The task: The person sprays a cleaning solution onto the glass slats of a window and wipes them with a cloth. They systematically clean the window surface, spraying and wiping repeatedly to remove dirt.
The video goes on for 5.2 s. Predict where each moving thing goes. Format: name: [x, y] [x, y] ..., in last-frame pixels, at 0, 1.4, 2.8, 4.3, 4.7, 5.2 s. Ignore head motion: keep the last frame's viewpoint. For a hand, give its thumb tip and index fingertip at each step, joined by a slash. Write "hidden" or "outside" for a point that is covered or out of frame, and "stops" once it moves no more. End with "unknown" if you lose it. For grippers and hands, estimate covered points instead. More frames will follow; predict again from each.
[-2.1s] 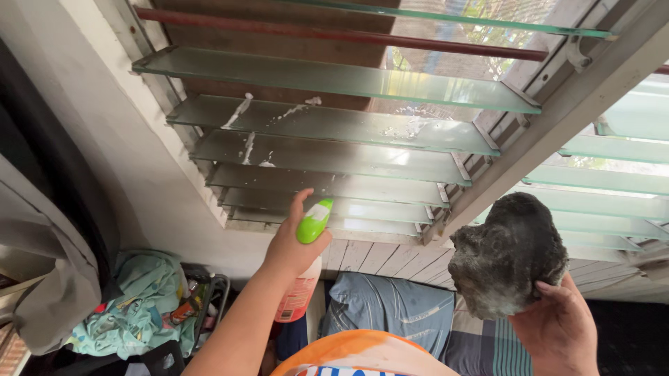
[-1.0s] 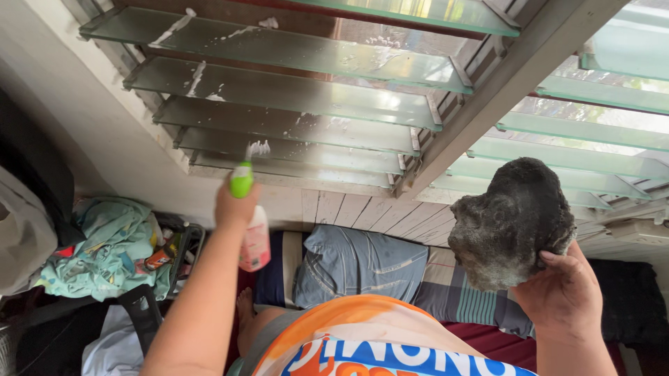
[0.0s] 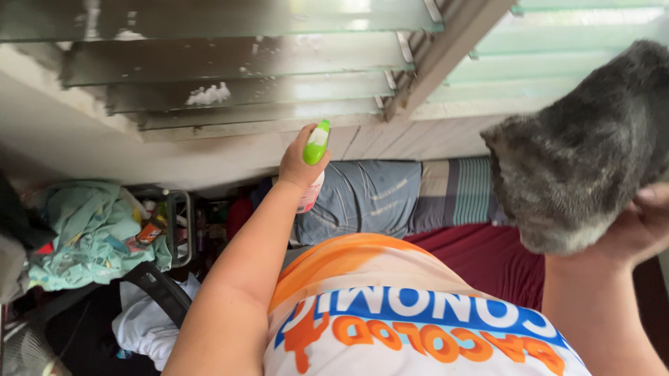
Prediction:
spray bottle with green trigger head: [311, 172] [132, 205] [95, 29] [159, 68] [189, 43] [158, 43]
dirty gray cleaning cloth: [580, 151] [253, 109] outside outside [358, 46] [342, 3]
left hand: [326, 152]/[316, 129] [146, 203]/[160, 169] outside [224, 10]/outside outside outside
right hand: [628, 187]/[596, 135] [300, 127]/[275, 101] outside unknown

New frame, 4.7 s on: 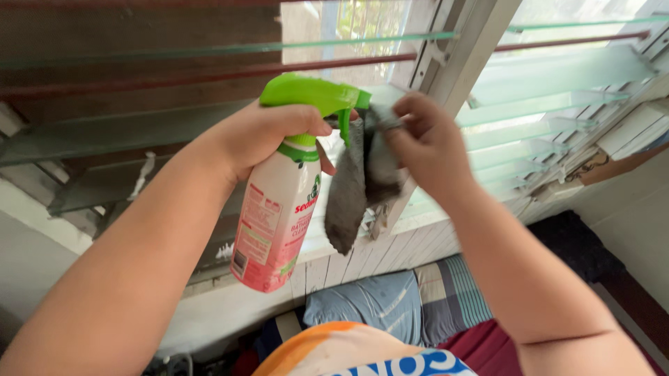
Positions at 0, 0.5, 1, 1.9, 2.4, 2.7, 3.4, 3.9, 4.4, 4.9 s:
spray bottle with green trigger head: [286, 188] [275, 192] [280, 232] [233, 252] [182, 317] [162, 319] [161, 309] [184, 303] [201, 276] [153, 310]
dirty gray cleaning cloth: [364, 167] [355, 152] [354, 114] [378, 236] [342, 211] [294, 214] [367, 207] [184, 252] [355, 220] [297, 227]
left hand: [319, 132]/[344, 116] [304, 143]/[330, 134] [285, 183]/[312, 154] [229, 232]/[233, 195] [173, 295]/[163, 273] [160, 297]/[153, 276] [162, 291]/[156, 267] [181, 291]/[174, 267] [201, 262]/[198, 239] [151, 297]/[147, 272]
right hand: [391, 127]/[393, 116] [372, 119]/[377, 86] [364, 102]/[355, 84] [386, 222]/[380, 223] [330, 224]/[337, 217] [289, 227]/[286, 212] [335, 205]/[338, 205] [197, 254]/[194, 251] [352, 227]/[357, 215] [310, 216]/[299, 208]

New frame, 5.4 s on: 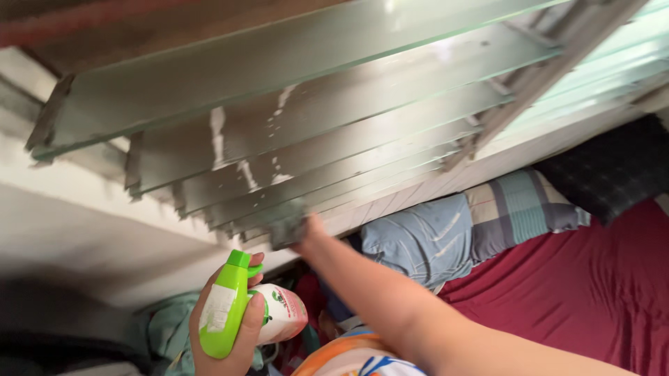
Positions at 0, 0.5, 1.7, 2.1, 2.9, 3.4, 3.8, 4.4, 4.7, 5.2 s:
spray bottle with green trigger head: [261, 311] [312, 284] [345, 276] [319, 289] [264, 326] [236, 334] [217, 358] [257, 315] [269, 302] [239, 329]
dirty gray cleaning cloth: [287, 227] [397, 187] [480, 149] [434, 170] [345, 172] [337, 178] [216, 214] [433, 164] [436, 163] [253, 211]
left hand: [257, 299]/[244, 262] [308, 271]/[300, 236] [343, 261]/[334, 226] [318, 271]/[309, 236] [268, 307]/[253, 268] [246, 317]/[234, 277] [222, 340]/[206, 303] [263, 304]/[254, 265] [277, 293]/[271, 255] [246, 317]/[232, 281]
right hand: [302, 203]/[288, 203] [406, 197]/[421, 178] [478, 162]/[482, 142] [392, 166]/[385, 158] [317, 169]/[326, 157] [326, 165]/[335, 158] [213, 207]/[219, 196] [436, 181]/[426, 165] [452, 154]/[445, 144] [268, 190]/[254, 187]

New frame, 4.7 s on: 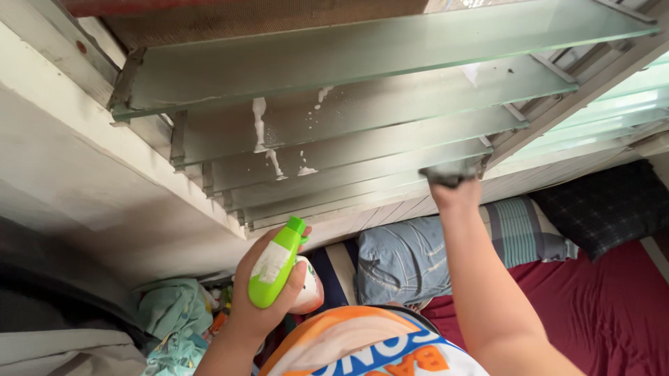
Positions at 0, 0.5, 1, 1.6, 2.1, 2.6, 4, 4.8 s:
spray bottle with green trigger head: [293, 276] [260, 299] [290, 285] [322, 271] [333, 264] [324, 269] [260, 301] [292, 278]
dirty gray cleaning cloth: [450, 172] [269, 199] [419, 164] [461, 159] [475, 153] [464, 190] [325, 200] [429, 217]
left hand: [301, 268]/[298, 233] [267, 289]/[256, 255] [290, 274]/[281, 240] [324, 264]/[319, 229] [334, 253]/[327, 221] [328, 258]/[315, 225] [274, 291]/[264, 258] [300, 270]/[292, 240]
right hand: [465, 165]/[460, 155] [286, 180]/[273, 176] [436, 147]/[423, 132] [474, 176]/[475, 156] [431, 150]/[419, 141] [460, 198]/[459, 191] [313, 207]/[315, 195] [434, 218]/[432, 209]

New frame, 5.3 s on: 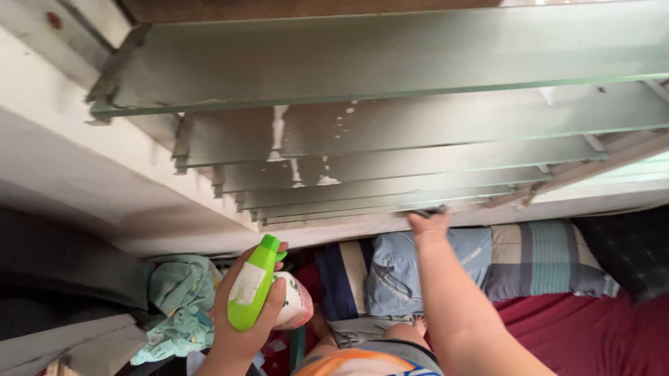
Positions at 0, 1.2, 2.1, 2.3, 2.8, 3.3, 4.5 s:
spray bottle with green trigger head: [276, 295] [245, 325] [253, 338] [248, 348] [246, 345] [254, 339] [320, 314]
dirty gray cleaning cloth: [426, 210] [348, 216] [389, 213] [386, 216] [335, 245] [268, 221] [446, 193]
left hand: [282, 281]/[275, 247] [252, 319]/[244, 278] [256, 328]/[249, 287] [250, 336]/[240, 295] [247, 330]/[237, 289] [260, 328]/[251, 284] [328, 303]/[323, 258]
right hand: [444, 195]/[433, 183] [368, 231]/[354, 210] [388, 219]/[382, 210] [363, 211]/[367, 199] [345, 256]/[332, 242] [287, 239]/[265, 220] [464, 210]/[461, 181]

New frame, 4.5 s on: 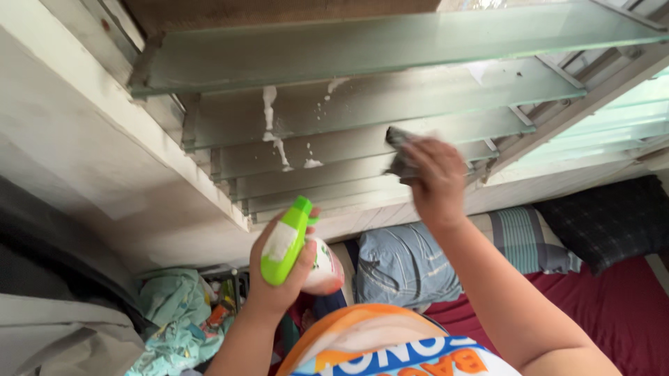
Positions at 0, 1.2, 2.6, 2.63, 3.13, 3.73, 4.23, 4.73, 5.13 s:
spray bottle with green trigger head: [305, 256] [252, 237] [254, 248] [254, 249] [252, 251] [251, 254] [244, 263] [241, 278] [231, 261]
dirty gray cleaning cloth: [403, 155] [284, 158] [411, 138] [439, 142] [260, 165] [494, 139] [316, 159] [425, 187] [393, 116]
left hand: [311, 245]/[304, 211] [270, 239]/[263, 205] [269, 240]/[270, 207] [268, 240]/[270, 207] [263, 245]/[266, 211] [257, 244]/[260, 209] [256, 248]/[262, 219] [253, 274]/[260, 238] [253, 250]/[260, 216]
right hand: [420, 169]/[413, 141] [295, 171]/[278, 154] [409, 142]/[402, 131] [433, 134]/[428, 125] [292, 186]/[277, 174] [512, 136]/[506, 123] [321, 152]/[309, 144] [431, 190]/[431, 165] [406, 123]/[395, 87]

